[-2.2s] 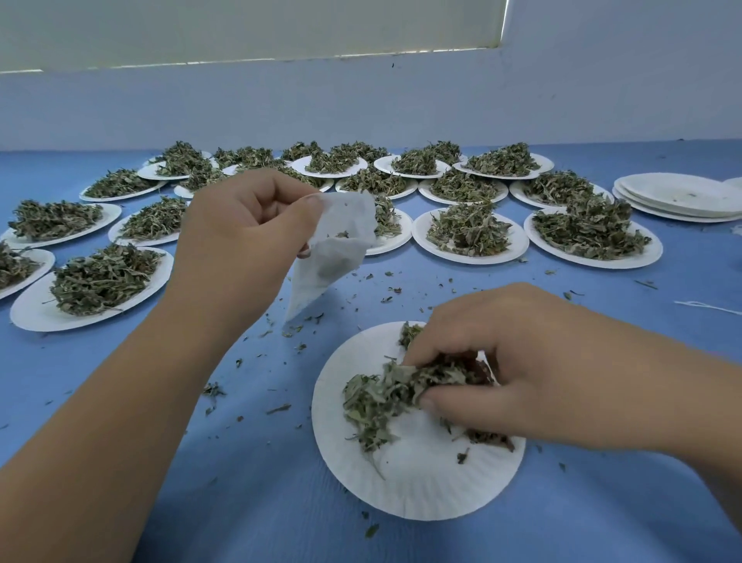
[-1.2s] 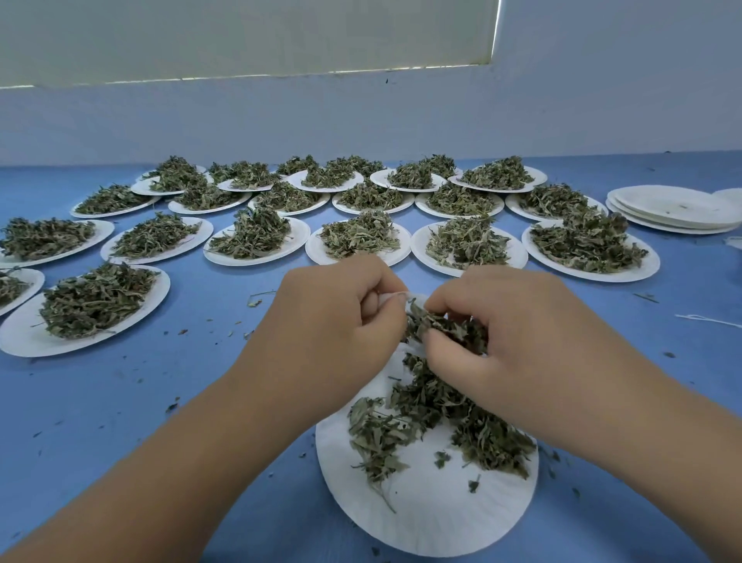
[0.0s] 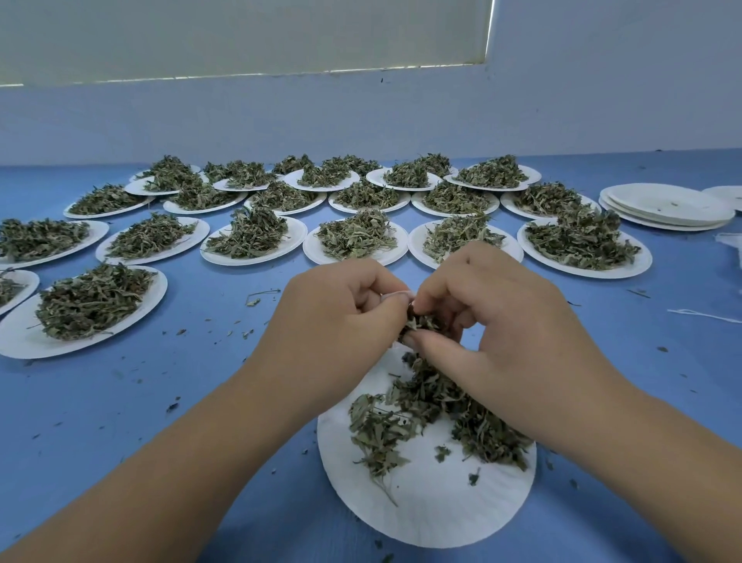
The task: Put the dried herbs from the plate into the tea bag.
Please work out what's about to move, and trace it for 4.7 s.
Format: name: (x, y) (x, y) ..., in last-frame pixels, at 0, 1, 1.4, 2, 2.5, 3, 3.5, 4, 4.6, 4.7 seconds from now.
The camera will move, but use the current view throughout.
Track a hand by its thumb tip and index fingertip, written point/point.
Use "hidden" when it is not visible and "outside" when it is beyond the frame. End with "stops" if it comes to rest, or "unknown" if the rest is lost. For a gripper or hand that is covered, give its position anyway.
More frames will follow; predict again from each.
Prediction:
white fabric tea bag: (399, 300) (406, 305) (396, 307) (404, 329) (393, 326) (380, 308) (385, 311) (373, 303) stops
clump of dried herbs: (422, 320) (436, 321) (409, 300) (410, 319) (395, 307) (380, 296) (385, 299) (373, 287) stops
clump of dried herbs: (490, 435) (490, 435) (490, 435) (490, 435) (490, 435) (490, 435) (490, 435) (480, 427) (495, 394) (503, 386)
left hand: (404, 298)/(413, 314) (412, 294)/(422, 312) (394, 267)/(395, 283) (409, 284)/(418, 302) (397, 275)/(410, 288) (377, 256)/(384, 269) (381, 260)/(388, 276) (362, 248)/(373, 261) stops
right hand: (408, 338)/(412, 319) (403, 331)/(406, 330) (413, 354)/(426, 234) (418, 326)/(410, 317) (397, 346)/(388, 341) (438, 327)/(442, 329) (493, 492)/(441, 389) (452, 446)/(407, 412) (480, 415)/(456, 398) (482, 408)/(463, 385)

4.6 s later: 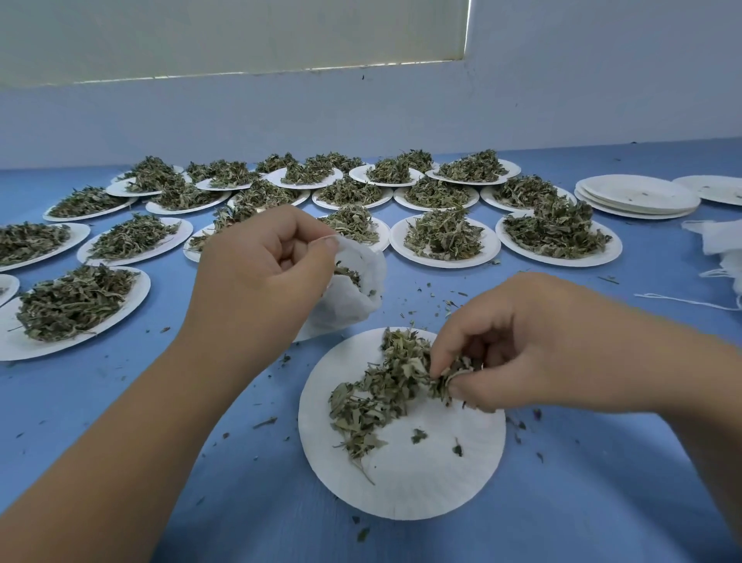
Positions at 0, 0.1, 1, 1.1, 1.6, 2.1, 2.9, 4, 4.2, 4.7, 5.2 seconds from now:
white fabric tea bag: (348, 290) (350, 291) (391, 334) (394, 336) (400, 340) (396, 324) (399, 334) (372, 306) (382, 309) (379, 312) (360, 295)
clump of dried herbs: (461, 374) (468, 366) (425, 335) (425, 336) (417, 321) (419, 312) (407, 323) (388, 294) (389, 297) (381, 295) (358, 277)
left hand: (331, 242)/(342, 250) (334, 245)/(347, 253) (381, 290)/(390, 306) (388, 295)/(394, 309) (392, 296)/(400, 308) (397, 292)/(403, 306) (400, 291)/(412, 305) (371, 263)/(378, 277) (378, 266)/(383, 279) (377, 267)/(388, 281) (351, 249)/(360, 263)
right hand: (448, 394)/(426, 379) (449, 388)/(431, 367) (415, 338)/(413, 329) (415, 344)/(413, 328) (408, 337)/(412, 319) (399, 332)/(406, 299) (399, 319)/(408, 313) (391, 335)/(411, 289) (403, 319)/(414, 307) (388, 308)/(378, 280) (345, 281)/(369, 260)

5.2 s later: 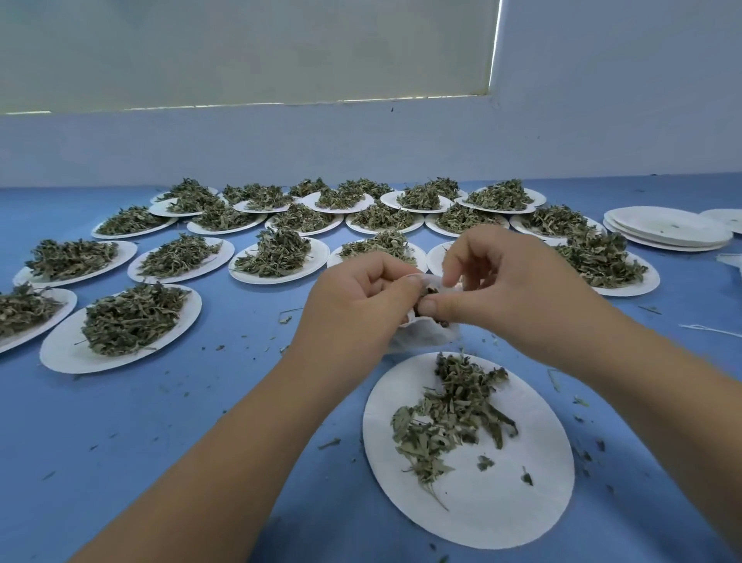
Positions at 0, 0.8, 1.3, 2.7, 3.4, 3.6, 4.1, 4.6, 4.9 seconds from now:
white fabric tea bag: (427, 322) (421, 317) (405, 306) (406, 313) (436, 345) (439, 347) (434, 350) (440, 347) (438, 343)
clump of dried herbs: (470, 392) (470, 392) (470, 392) (484, 371) (470, 339) (469, 345) (456, 340) (450, 340) (443, 339)
left hand: (418, 277)/(428, 290) (414, 273)/(419, 289) (386, 262)/(400, 275) (386, 278)/(394, 289) (428, 314)/(437, 328) (435, 314)/(444, 330) (434, 309)/(446, 323) stops
right hand: (417, 308)/(439, 289) (395, 305)/(403, 310) (442, 302)/(444, 313) (466, 389)/(449, 381) (448, 350)/(438, 349) (446, 350)/(431, 346) (428, 365)/(435, 326) (443, 343)/(436, 333) (449, 339)/(426, 339)

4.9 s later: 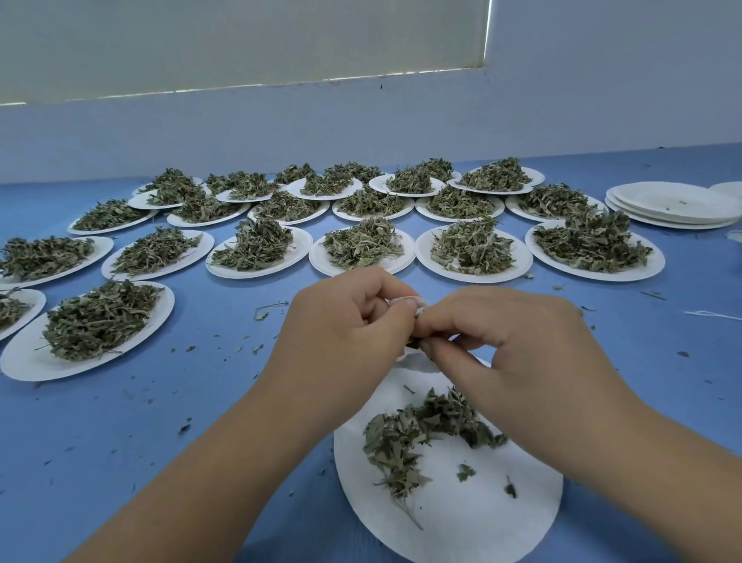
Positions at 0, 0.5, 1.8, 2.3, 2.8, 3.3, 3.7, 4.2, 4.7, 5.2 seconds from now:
white fabric tea bag: (414, 342) (394, 314) (420, 328) (417, 336) (421, 337) (426, 337) (398, 307) (398, 305) (401, 308) (405, 311)
clump of dried herbs: (420, 338) (404, 299) (421, 311) hidden hidden hidden (397, 294) (395, 293) (399, 296) (402, 299)
left hand: (410, 302)/(426, 317) (380, 263)/(393, 279) (403, 284)/(420, 294) (418, 285)/(432, 295) (413, 285)/(432, 298) (423, 288)/(437, 298) (381, 254)/(397, 265) (375, 252)/(394, 265) (379, 256)/(396, 263) (387, 257)/(402, 270)
right hand: (424, 339)/(399, 339) (410, 370)/(431, 316) (436, 316)/(443, 329) (430, 319)/(408, 317) (390, 374)/(404, 361) (404, 373)/(403, 356) (466, 299)/(471, 312) (475, 462)/(434, 384) (460, 443)/(399, 388) (470, 479)/(420, 372)

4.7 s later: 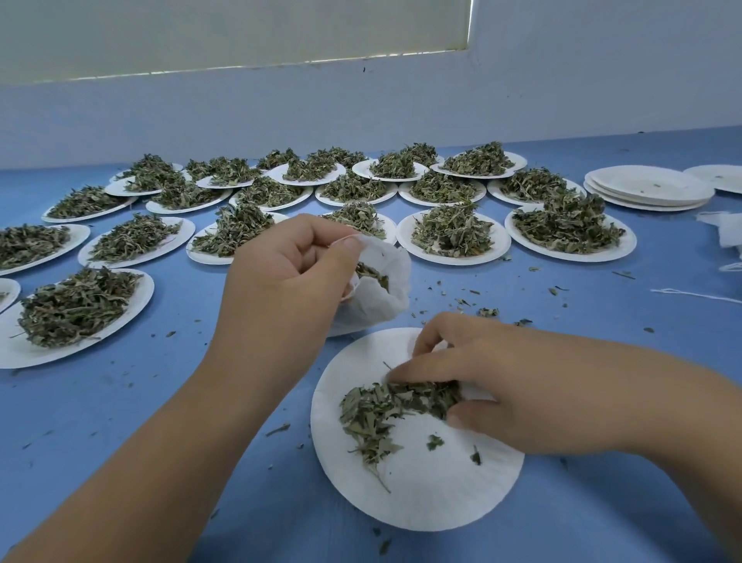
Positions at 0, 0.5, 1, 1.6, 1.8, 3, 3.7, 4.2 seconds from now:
white fabric tea bag: (374, 287) (378, 290) (378, 289) (366, 280) (367, 276) (423, 335) (410, 315) (411, 314)
clump of dried herbs: (431, 397) (437, 397) (427, 410) (437, 396) (442, 361) (435, 315) (407, 303) (409, 300)
left hand: (353, 236)/(368, 243) (360, 237)/(374, 249) (359, 238)/(377, 250) (343, 229)/(361, 237) (343, 229)/(360, 238) (416, 295)/(434, 304) (398, 268)/(411, 283) (400, 271)/(413, 283)
right hand: (434, 416)/(374, 365) (436, 444)/(394, 349) (408, 430)/(380, 399) (422, 387)/(437, 403) (426, 371)/(411, 379) (418, 325)/(422, 317) (437, 283)/(409, 283) (405, 308)/(419, 266)

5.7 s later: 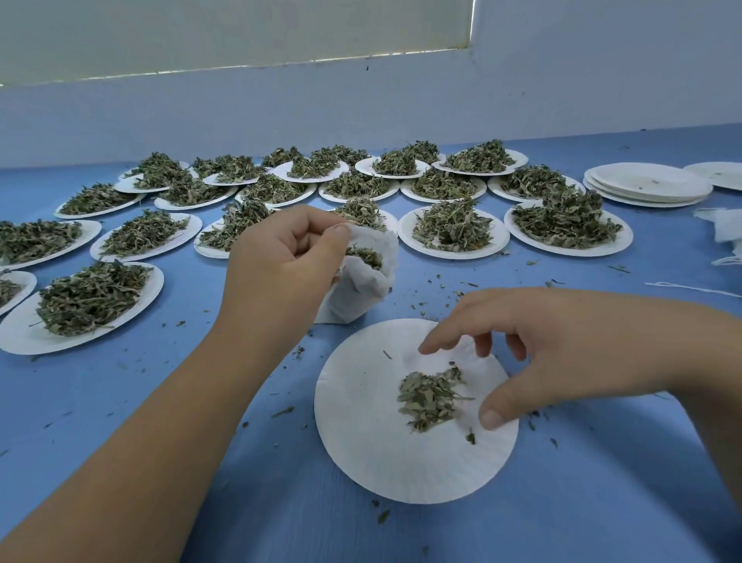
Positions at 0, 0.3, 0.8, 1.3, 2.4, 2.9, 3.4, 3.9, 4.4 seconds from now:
white fabric tea bag: (362, 275) (362, 274) (368, 280) (373, 281) (409, 311) (403, 313) (408, 312) (399, 297) (397, 289)
clump of dried herbs: (430, 398) (430, 398) (424, 399) (422, 401) (429, 293) (423, 301) (418, 302) (410, 287) (402, 277)
left hand: (344, 225)/(361, 231) (346, 226)/(360, 233) (351, 231)/(365, 238) (356, 235)/(370, 244) (404, 273)/(416, 282) (404, 274)/(417, 283) (406, 270)/(416, 281) (387, 254)/(400, 263) (382, 249)/(395, 258)
right hand: (464, 428)/(407, 354) (443, 439)/(393, 373) (405, 455)/(362, 359) (398, 414)/(381, 413) (408, 303)/(402, 294) (404, 321)/(393, 299) (408, 310)/(417, 295) (428, 269)/(433, 261) (426, 293)/(423, 294)

